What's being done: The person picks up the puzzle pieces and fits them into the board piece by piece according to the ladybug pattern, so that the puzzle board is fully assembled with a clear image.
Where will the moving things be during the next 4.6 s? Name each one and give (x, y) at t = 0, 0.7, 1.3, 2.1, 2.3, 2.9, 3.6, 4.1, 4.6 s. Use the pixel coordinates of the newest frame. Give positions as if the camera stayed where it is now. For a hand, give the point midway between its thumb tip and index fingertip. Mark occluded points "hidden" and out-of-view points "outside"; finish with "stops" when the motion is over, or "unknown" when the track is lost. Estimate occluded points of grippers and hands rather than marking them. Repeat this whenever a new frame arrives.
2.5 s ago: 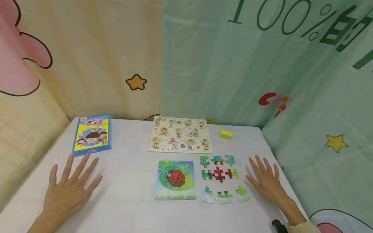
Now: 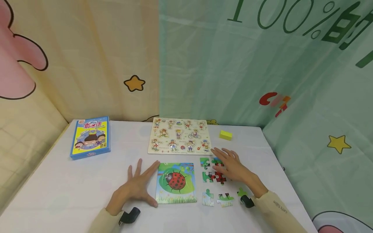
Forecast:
green corner puzzle piece: (205, 162) (205, 162) (205, 162) (205, 163) (205, 163) (205, 162) (198, 165) (190, 166) (180, 170)
right hand: (211, 160) (205, 163) (204, 164) (204, 165) (204, 165) (204, 165) (198, 166) (189, 168) (180, 170)

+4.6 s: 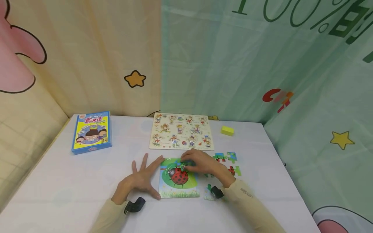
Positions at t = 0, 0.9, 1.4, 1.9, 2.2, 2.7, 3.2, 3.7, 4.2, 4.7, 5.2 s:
green corner puzzle piece: (182, 166) (172, 168) (169, 167) (168, 164) stops
left hand: (160, 179) (161, 178) (161, 178) (162, 179) (162, 180) (164, 174) (161, 170) stops
right hand: (181, 166) (171, 170) (168, 170) (168, 170) (168, 170) (170, 170) (179, 162) (200, 154) (217, 157) (221, 158) (222, 158)

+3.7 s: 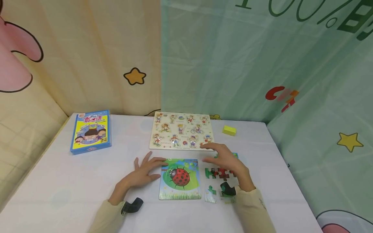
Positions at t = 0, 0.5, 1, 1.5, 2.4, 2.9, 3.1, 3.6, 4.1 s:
blue-green edge puzzle piece: (221, 157) (221, 157) (222, 157) (221, 157) (222, 156) (213, 158) (208, 158) (191, 161) (186, 165)
right hand: (200, 155) (218, 157) (223, 158) (223, 159) (223, 159) (214, 161) (209, 161) (193, 164) (184, 168)

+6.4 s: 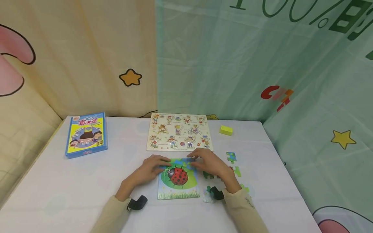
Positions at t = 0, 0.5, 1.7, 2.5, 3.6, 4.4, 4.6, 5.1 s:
blue corner puzzle piece: (231, 157) hidden (231, 157) (229, 155) (195, 164) (188, 165) stops
right hand: (188, 162) (215, 156) (233, 159) (230, 157) (196, 167) (188, 168) stops

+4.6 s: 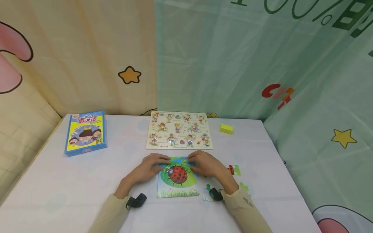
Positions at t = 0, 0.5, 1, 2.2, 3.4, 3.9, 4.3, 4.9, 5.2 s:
blue corner puzzle piece: (188, 164) (188, 163) (189, 163) (190, 157) stops
green ladybug-head puzzle piece: hidden hidden hidden hidden (208, 171) (207, 172) (204, 171) (193, 170) (183, 169)
right hand: (188, 167) (188, 168) (188, 168) (191, 162) (207, 175) (207, 174) (204, 174) (192, 174) (181, 172)

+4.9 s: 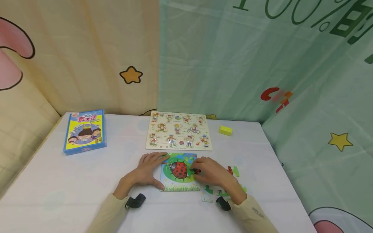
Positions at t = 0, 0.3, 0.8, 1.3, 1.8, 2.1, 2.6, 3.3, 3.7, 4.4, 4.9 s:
green ladybug-head puzzle piece: (192, 171) (182, 170) (171, 171) stops
right hand: (191, 175) (180, 173) (171, 174) (170, 176) (169, 176) (168, 174) (169, 174) (173, 171) (193, 171) (216, 174) (218, 175)

